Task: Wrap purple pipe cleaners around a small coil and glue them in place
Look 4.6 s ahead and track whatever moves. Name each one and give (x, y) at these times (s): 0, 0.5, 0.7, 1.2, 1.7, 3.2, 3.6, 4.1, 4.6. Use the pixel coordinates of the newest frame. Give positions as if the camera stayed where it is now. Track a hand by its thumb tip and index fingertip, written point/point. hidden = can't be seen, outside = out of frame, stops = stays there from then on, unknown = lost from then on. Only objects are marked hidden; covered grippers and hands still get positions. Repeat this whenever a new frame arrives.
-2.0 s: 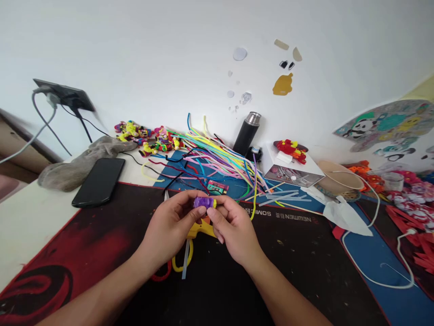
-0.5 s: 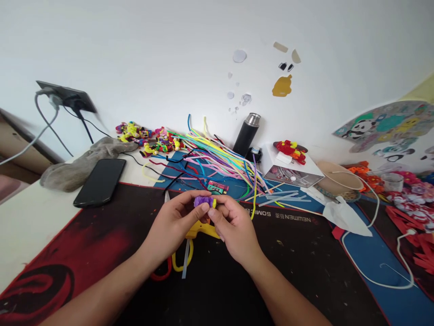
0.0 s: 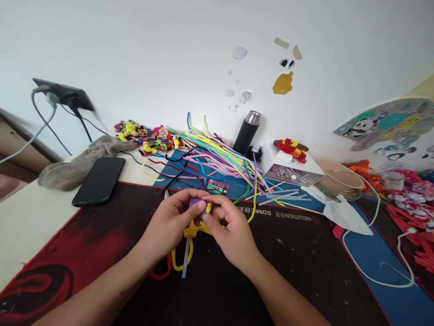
purple pipe cleaner coil with yellow end: (199, 206) (199, 205) (197, 206) (199, 204) (210, 200) (207, 201) stops
left hand: (213, 199)/(211, 198) (213, 200)/(214, 198) (214, 200)/(213, 198) (212, 201)/(211, 192) (205, 193)/(211, 194) (212, 205)/(209, 190) (213, 206)/(211, 195) (209, 203)/(209, 191) (207, 204)/(207, 202)
right hand: (202, 213)/(201, 204) (203, 211)/(202, 202) (202, 213)/(199, 204) (200, 214)/(199, 200) (209, 205)/(208, 194) (208, 203)/(204, 201) (208, 204)/(205, 202) (208, 204)/(202, 204) (207, 205)/(202, 207)

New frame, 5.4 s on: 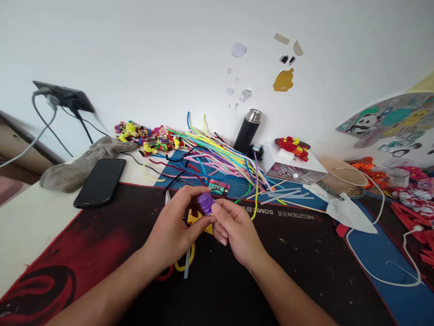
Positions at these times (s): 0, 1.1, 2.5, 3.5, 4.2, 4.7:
left hand: (212, 213)/(210, 193) (212, 213)/(213, 194) (217, 220)/(217, 192) stops
right hand: (212, 202)/(209, 216) (214, 201)/(207, 208) (217, 202)/(213, 216) (218, 199)/(218, 219) stops

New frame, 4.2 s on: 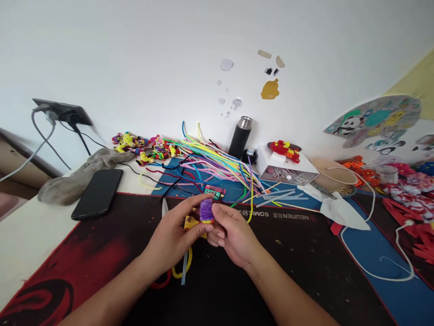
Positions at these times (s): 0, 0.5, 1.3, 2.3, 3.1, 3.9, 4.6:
purple pipe cleaner coil with yellow end: (207, 211) (204, 211) (201, 207) (202, 209) (195, 200) (201, 207) (197, 204)
left hand: (212, 222)/(211, 196) (211, 223)/(210, 198) (207, 215)/(207, 195) (208, 217)/(208, 197) (201, 207)/(198, 188) (203, 214)/(206, 197) (198, 211)/(199, 194)
right hand: (213, 203)/(211, 223) (212, 204)/(212, 225) (208, 208)/(209, 212) (212, 211)/(214, 215) (218, 200)/(224, 211) (208, 210)/(209, 211) (211, 216)/(211, 220)

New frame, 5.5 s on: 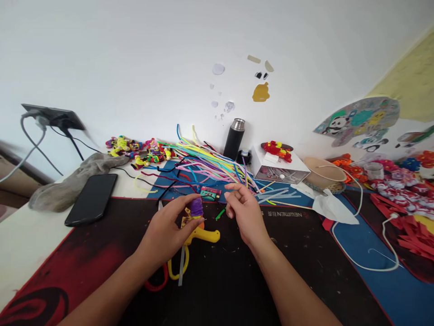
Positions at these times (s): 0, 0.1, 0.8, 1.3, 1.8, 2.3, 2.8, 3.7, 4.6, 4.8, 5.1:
left hand: (201, 215)/(200, 196) (201, 215)/(200, 196) (202, 218)/(206, 200) (199, 211)/(201, 194) (196, 207)/(198, 198) (191, 201)/(196, 195) (192, 199)/(194, 202) (191, 202)/(197, 201) (201, 208)/(198, 208) (201, 208)/(198, 209) (200, 207)/(199, 204)
right hand: (225, 190)/(226, 193) (222, 192)/(223, 189) (200, 209)/(198, 211) (200, 209)/(202, 211) (200, 210)/(196, 209) (198, 210)/(198, 218) (195, 213)/(195, 216) (199, 211)/(201, 219) (196, 215)/(198, 213) (197, 214)/(197, 213) (194, 217)/(194, 209)

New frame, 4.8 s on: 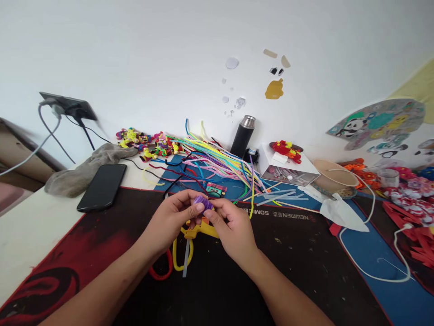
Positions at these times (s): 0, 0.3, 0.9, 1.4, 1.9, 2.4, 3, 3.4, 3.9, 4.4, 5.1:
purple pipe cleaner coil with yellow end: (203, 204) (203, 203) (203, 204) (201, 205) (203, 205) (205, 206) (208, 204) (208, 205) (211, 211) stops
left hand: (209, 203)/(205, 204) (208, 202)/(206, 199) (208, 203)/(206, 197) (206, 201)/(209, 194) (212, 213)/(211, 195) (212, 214)/(213, 195) (213, 217)/(216, 190) (213, 216)/(213, 192) (214, 219)/(218, 198) (211, 218)/(220, 196) (208, 215)/(220, 196)
right hand: (204, 209)/(203, 208) (201, 212)/(201, 204) (201, 212)/(199, 205) (202, 208)/(196, 214) (205, 205)/(206, 222) (208, 204)/(211, 222) (215, 201)/(198, 213) (214, 202)/(201, 217) (221, 196)/(214, 216) (219, 197)/(215, 217) (216, 198)/(216, 217)

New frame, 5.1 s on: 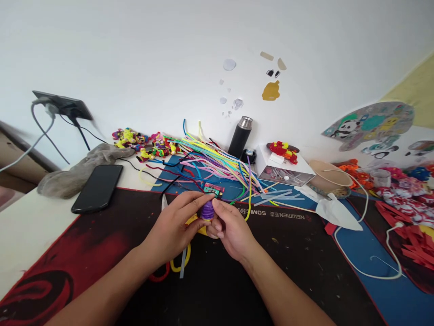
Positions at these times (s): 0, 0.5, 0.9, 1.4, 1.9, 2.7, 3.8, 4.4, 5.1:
purple pipe cleaner coil with yellow end: (207, 210) (208, 208) (206, 207) (207, 209) (209, 208) (199, 200) (201, 202) (201, 202) (204, 198)
left hand: (206, 215)/(218, 196) (206, 216)/(212, 192) (206, 215)/(208, 198) (207, 215)/(211, 199) (208, 208)/(212, 193) (202, 205)/(204, 188) (204, 206)/(206, 190) (208, 213)/(208, 190) (207, 208)/(206, 181)
right hand: (214, 198)/(213, 217) (214, 198)/(212, 216) (217, 196)/(214, 218) (215, 198)/(211, 220) (217, 195)/(206, 215) (217, 195)/(200, 214) (209, 202)/(213, 225) (208, 203)/(212, 227) (209, 202)/(208, 219)

